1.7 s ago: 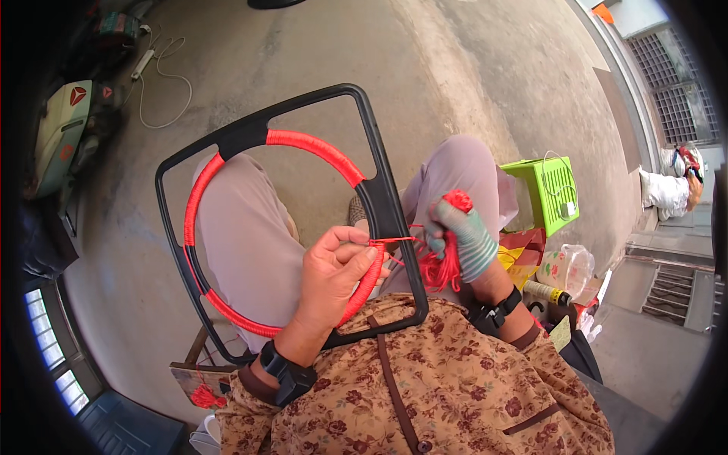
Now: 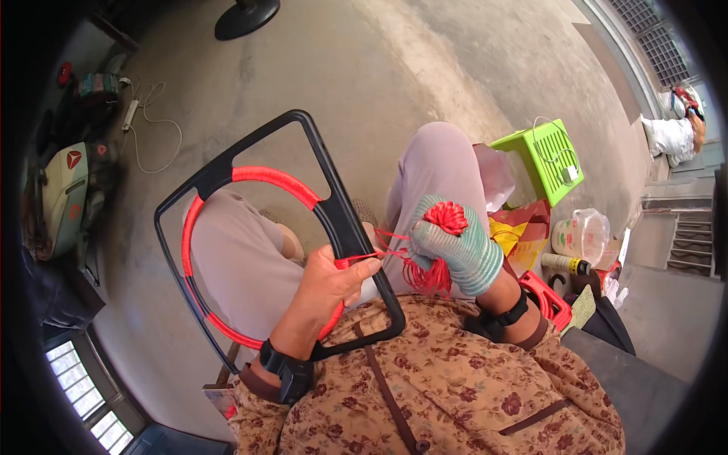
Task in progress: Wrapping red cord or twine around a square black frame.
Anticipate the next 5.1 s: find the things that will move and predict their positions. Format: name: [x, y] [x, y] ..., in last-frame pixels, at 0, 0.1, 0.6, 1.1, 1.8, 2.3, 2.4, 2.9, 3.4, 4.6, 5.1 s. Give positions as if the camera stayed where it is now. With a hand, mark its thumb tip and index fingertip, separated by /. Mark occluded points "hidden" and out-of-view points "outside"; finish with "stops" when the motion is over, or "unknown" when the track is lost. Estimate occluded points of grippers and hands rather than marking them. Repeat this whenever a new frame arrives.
bundle of red cord: [438, 245] [440, 245] [531, 200] [459, 142] [306, 226] [392, 167] [399, 191] [510, 212] [460, 243] [411, 236] [396, 239]
left hand: [379, 260]/[375, 258] [379, 262]/[374, 259] [376, 256]/[373, 260] [380, 257]/[383, 257] [322, 227]/[351, 232] [319, 218]/[362, 234] [323, 219]/[359, 233] [374, 247]/[371, 246] [372, 246]/[367, 240] [335, 255]/[330, 242] [343, 261]/[332, 249]
right hand: [413, 222]/[422, 239] [420, 223]/[427, 240] [552, 157]/[532, 161] [457, 135]/[461, 114] [387, 215]/[377, 196] [399, 201]/[401, 176] [415, 208]/[417, 178] [528, 178]/[505, 178] [437, 261]/[445, 250] [386, 250]/[386, 217] [373, 257]/[380, 232]

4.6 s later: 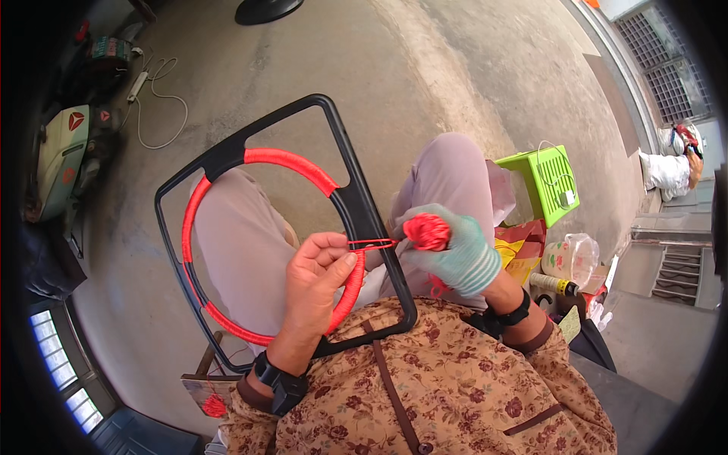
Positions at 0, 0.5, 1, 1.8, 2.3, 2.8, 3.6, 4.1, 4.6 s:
bundle of red cord: [430, 242] [412, 244] [407, 244] [546, 215] [416, 245] [408, 258] [406, 281] [322, 234] [326, 239]
right hand: [405, 254]/[407, 221] [388, 259]/[396, 236] [385, 257]/[392, 236] [537, 201]/[537, 194] [398, 250]/[391, 229] [398, 249]/[391, 232] [418, 285]/[412, 266] [373, 228]/[376, 177] [339, 252]/[320, 221]

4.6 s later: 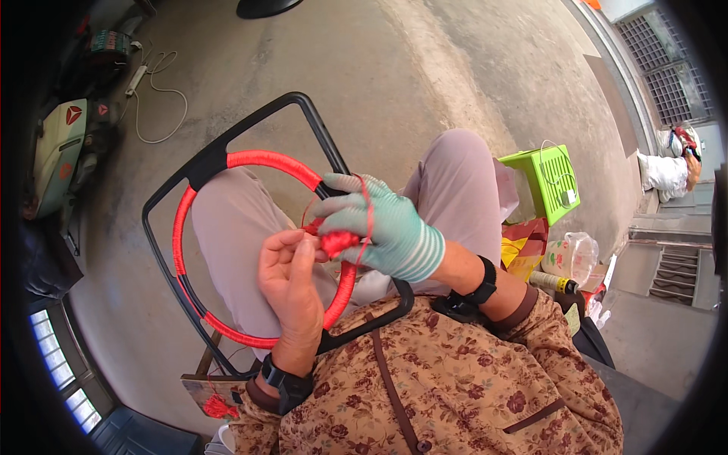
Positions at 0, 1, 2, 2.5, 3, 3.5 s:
bundle of red cord: [332, 239] [415, 243] [457, 195] [318, 209] [374, 208] [500, 200]
left hand: [306, 242]/[300, 234] [340, 244]/[340, 239] [340, 243]/[341, 249] [314, 238]/[318, 227] [329, 237]/[338, 230] [336, 239]/[338, 230]
right hand: [345, 253]/[327, 221] [406, 220]/[380, 218] [442, 175]/[446, 165] [386, 211]/[384, 187] [392, 222]/[388, 201] [527, 166]/[498, 161]

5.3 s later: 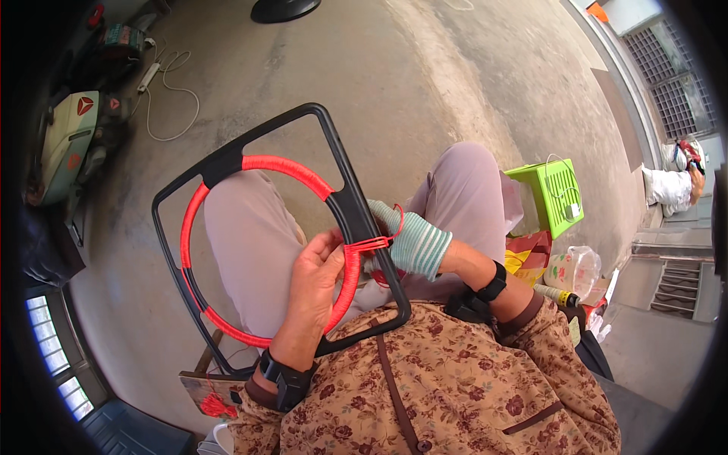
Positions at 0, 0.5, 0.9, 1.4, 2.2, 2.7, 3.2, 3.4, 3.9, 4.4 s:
bundle of red cord: [381, 270] [326, 234] [324, 233] [324, 233] [441, 241] [562, 190] [477, 212] [367, 263] [323, 241] [314, 246]
left hand: [346, 241]/[348, 231] [318, 237]/[316, 229] [315, 236]/[315, 229] [316, 236]/[315, 228] [340, 239]/[348, 245] [353, 245]/[357, 253] [334, 240]/[342, 237] [342, 245]/[348, 236] [325, 237]/[317, 222] [314, 245]/[296, 226]
right hand: [366, 264]/[356, 208] [384, 218]/[387, 179] [390, 205]/[388, 187] [378, 217]/[375, 197] [441, 245]/[434, 230] [579, 172]/[569, 173] [486, 213]/[475, 205] [387, 270]/[371, 239] [402, 168]/[375, 180] [349, 247]/[331, 197]

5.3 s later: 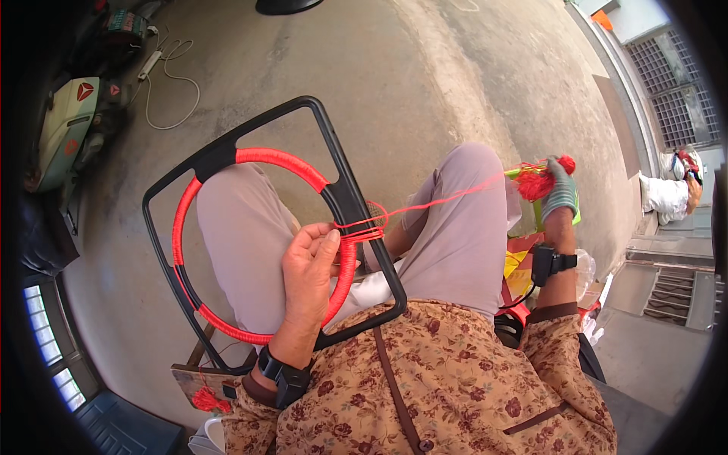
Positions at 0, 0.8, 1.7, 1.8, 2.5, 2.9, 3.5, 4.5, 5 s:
bundle of red cord: [543, 180] [437, 229] [427, 187] [423, 182] [344, 191] [326, 195] [328, 209] [375, 230] [397, 240]
left hand: [333, 231]/[335, 227] [325, 229]/[335, 228] [337, 233]/[344, 240] [334, 231]/[343, 238] [309, 228]/[322, 222] [320, 228]/[323, 225] [330, 236]/[336, 224] [353, 246]/[364, 245] [343, 235]/[357, 237]
right hand: [545, 158]/[546, 157] [430, 203]/[424, 216] [424, 184]/[428, 170] [421, 184]/[426, 165] [384, 206]/[378, 201] [367, 220]/[358, 218] [362, 240]/[353, 215] [362, 247]/[363, 248] [404, 236]/[395, 225]

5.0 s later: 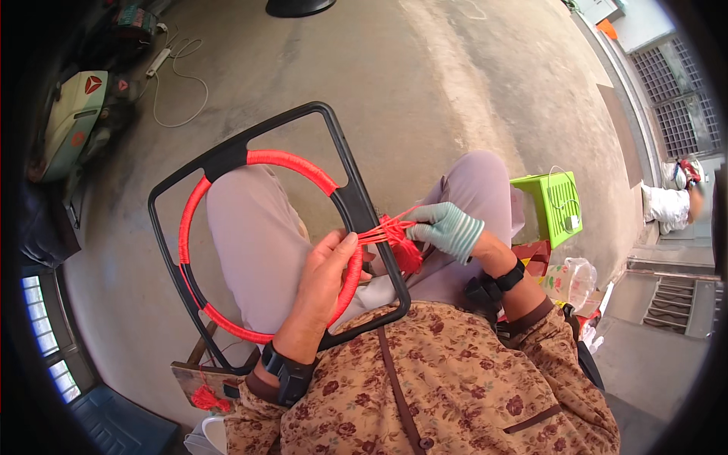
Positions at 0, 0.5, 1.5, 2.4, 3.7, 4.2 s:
bundle of red cord: [400, 242] [411, 209] [417, 231] [564, 204] [439, 195] [560, 177]
left hand: [349, 235]/[362, 238] [360, 242]/[372, 237] [350, 239]/[351, 234] [342, 234]/[346, 240] [329, 236]/[326, 234] [347, 236]/[354, 240]
right hand: [408, 239]/[399, 228] [412, 222]/[407, 209] [403, 222]/[393, 205] [583, 185]/[573, 184] [455, 190]/[459, 177] [572, 176]/[570, 172]

